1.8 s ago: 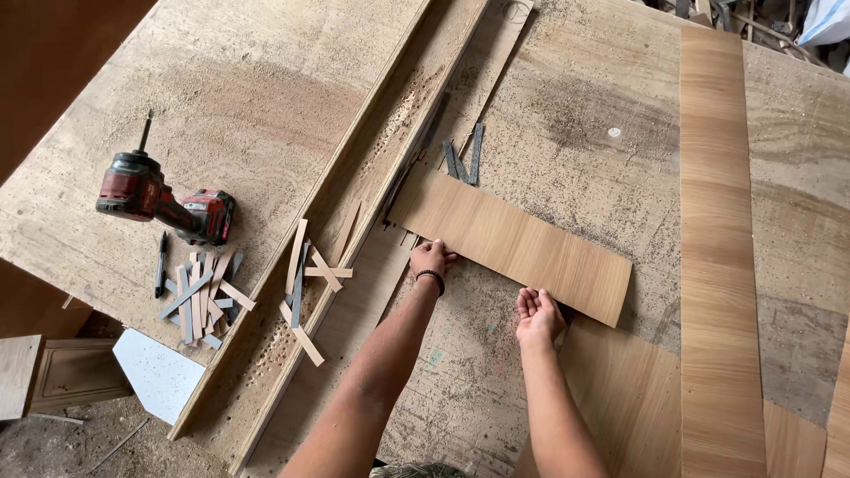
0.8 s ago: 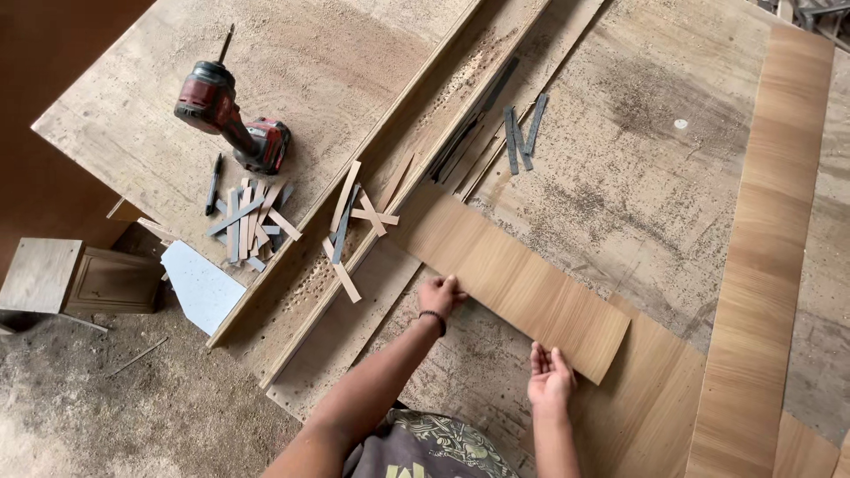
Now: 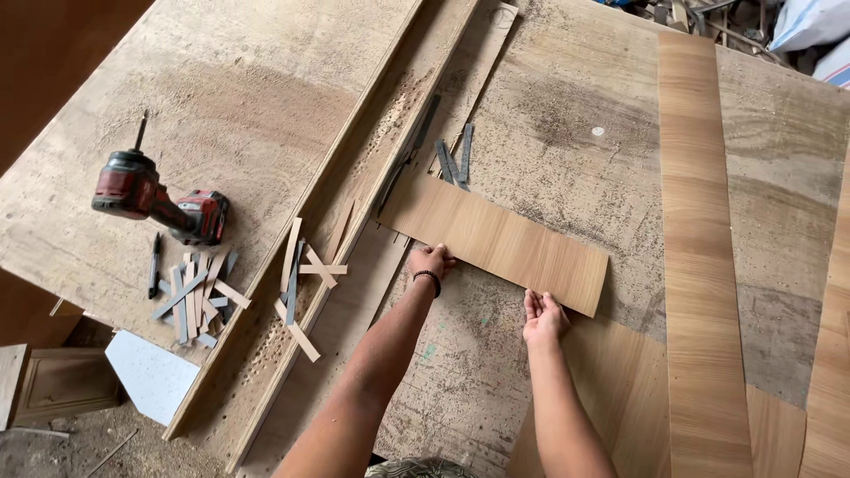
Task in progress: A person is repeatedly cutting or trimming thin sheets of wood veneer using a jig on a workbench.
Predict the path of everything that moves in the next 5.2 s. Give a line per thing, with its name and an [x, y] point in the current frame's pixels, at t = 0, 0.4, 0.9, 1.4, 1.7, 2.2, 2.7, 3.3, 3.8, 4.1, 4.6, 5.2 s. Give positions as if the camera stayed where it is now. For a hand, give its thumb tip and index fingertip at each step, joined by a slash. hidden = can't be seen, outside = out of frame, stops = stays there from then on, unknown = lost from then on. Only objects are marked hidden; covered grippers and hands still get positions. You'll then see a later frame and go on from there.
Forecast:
short wood-grain veneer sheet: [494, 242] [503, 261] [456, 335] [469, 337] [455, 336] [467, 294] [484, 259] [494, 243] [484, 304] [445, 328] [461, 280] [483, 229]
left hand: [442, 244]/[445, 251] [453, 263]/[455, 269] [403, 346]/[407, 346] [424, 348]/[427, 354] [411, 343]/[414, 349] [425, 302]/[428, 302] [438, 261]/[443, 266] [446, 243]/[450, 249] [437, 313]/[441, 322] [397, 336]/[404, 340] [417, 289]/[421, 294] [435, 238]/[437, 242]
right hand: [546, 291]/[545, 293] [557, 309]/[556, 312] [509, 397]/[505, 395] [524, 398]/[522, 394] [506, 396]/[502, 394] [517, 354]/[515, 351] [533, 310]/[531, 311] [540, 290]/[540, 291] [534, 359]/[532, 360] [496, 384]/[496, 384] [510, 334]/[510, 336] [527, 279]/[526, 283]

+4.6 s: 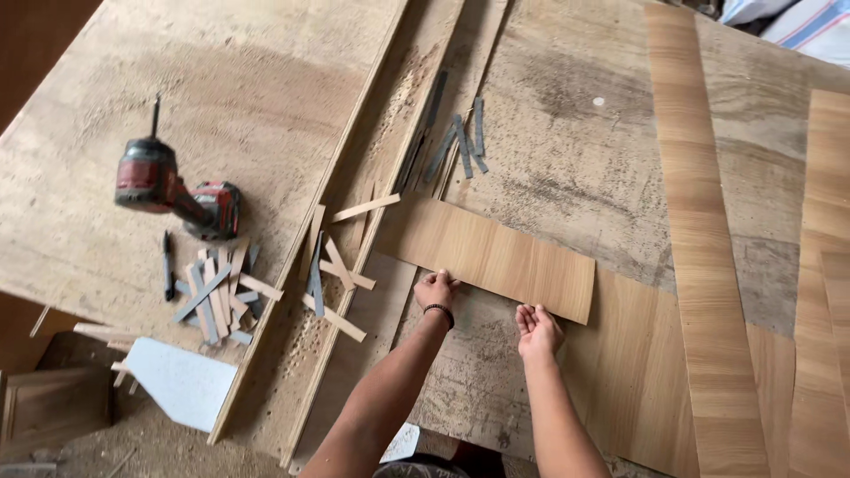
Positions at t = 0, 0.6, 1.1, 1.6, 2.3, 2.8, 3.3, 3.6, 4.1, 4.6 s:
short wood-grain veneer sheet: [486, 256] [504, 204] [506, 195] [479, 290] [498, 231] [503, 196] [512, 220] [477, 301] [471, 280] [492, 222]
left hand: [444, 268]/[448, 273] [456, 217]/[457, 221] [462, 206]/[462, 210] [426, 304]/[431, 311] [452, 241]/[453, 247] [459, 206]/[459, 212] [460, 236]/[462, 243] [425, 318]/[430, 326] [416, 292]/[420, 297] [453, 237]/[452, 242]
right hand: [538, 303]/[537, 305] [550, 250]/[549, 254] [552, 237]/[552, 241] [525, 338]/[521, 337] [539, 273]/[537, 275] [541, 237]/[541, 238] [552, 260]/[551, 263] [514, 350]/[509, 349] [505, 326]/[503, 327] [521, 262]/[523, 266]

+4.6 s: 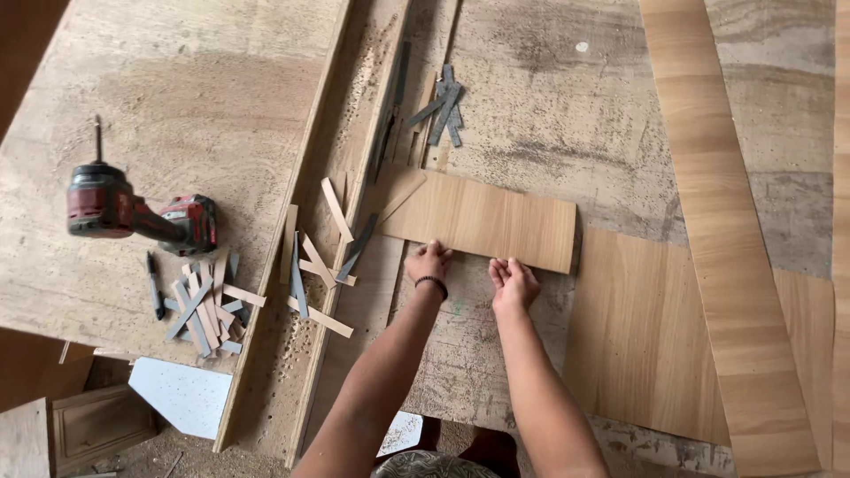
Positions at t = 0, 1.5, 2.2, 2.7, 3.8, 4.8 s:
short wood-grain veneer sheet: [474, 216] [448, 330] [460, 231] [468, 190] [544, 298] [533, 307]
left hand: [435, 238]/[436, 243] [401, 355]/[403, 359] [416, 250]/[419, 254] [423, 208]/[424, 212] [461, 342]/[465, 352] [459, 314]/[451, 306]
right hand: [511, 257]/[513, 261] [483, 375]/[482, 373] [495, 272]/[496, 274] [499, 226]/[502, 228] [574, 345]/[561, 349] [437, 75]/[402, 62]

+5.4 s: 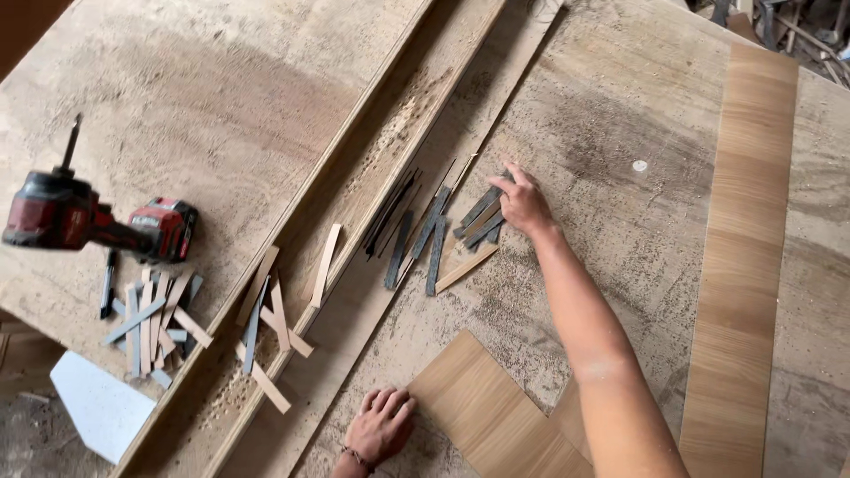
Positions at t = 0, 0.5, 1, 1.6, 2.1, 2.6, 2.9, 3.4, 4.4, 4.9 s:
bunch of mostly dark gray veneer strips: [485, 216] [491, 220] [491, 220] [506, 224] [495, 255] [499, 264] [494, 268] [482, 308] [260, 319] [282, 393]
left hand: [414, 417]/[415, 402] [416, 419]/[414, 403] [414, 422]/[413, 405] [416, 418]/[416, 403] [415, 420]/[416, 402] [415, 420]/[417, 402] [414, 421]/[414, 412] [413, 428]/[410, 415] [278, 280]/[258, 267] [277, 312]/[251, 278]
right hand: [499, 193]/[484, 180] [429, 256]/[411, 249] [402, 297]/[415, 286] [482, 236]/[507, 238] [505, 246]/[502, 230] [485, 273]/[523, 254] [485, 279]/[504, 265] [470, 311]/[485, 292] [260, 333]/[275, 309] [276, 410]/[297, 394]

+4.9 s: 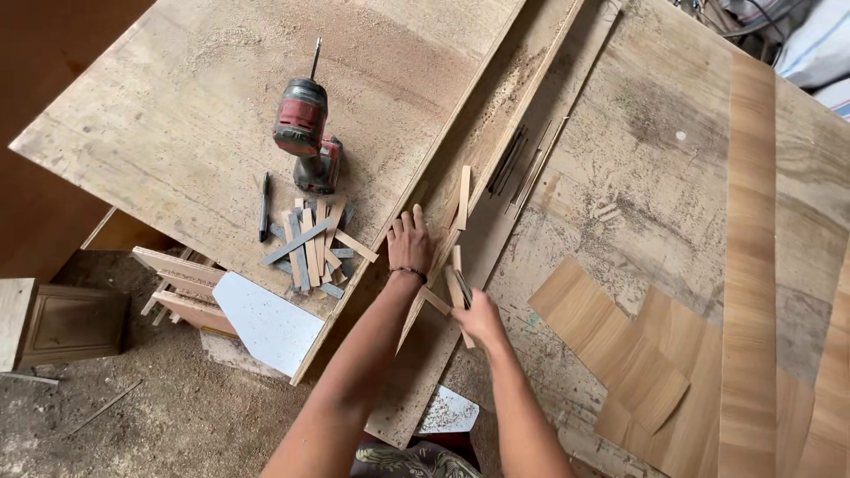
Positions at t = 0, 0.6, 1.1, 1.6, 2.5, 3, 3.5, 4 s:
bunch of mostly dark gray veneer strips: [461, 295] [454, 299] [474, 330] [381, 303] [430, 339] [414, 333] [418, 305] [376, 265]
bunch of mostly tan veneer strips: [420, 246] [417, 242] [372, 281] [316, 272] [336, 255] [311, 245] [311, 245] hidden
left hand: [437, 236]/[415, 206] [427, 232]/[418, 230] [374, 257]/[372, 261] [297, 243]/[311, 240] [348, 241]/[341, 245] [422, 321]/[412, 325] [392, 293]/[390, 289] [323, 217]/[298, 203]
right hand: [452, 311]/[457, 303] [444, 313]/[446, 317] [456, 329]/[460, 327] [356, 310]/[363, 294] [421, 313]/[414, 323] [417, 329]/[411, 332] [407, 309]/[420, 299] [363, 258]/[377, 252]

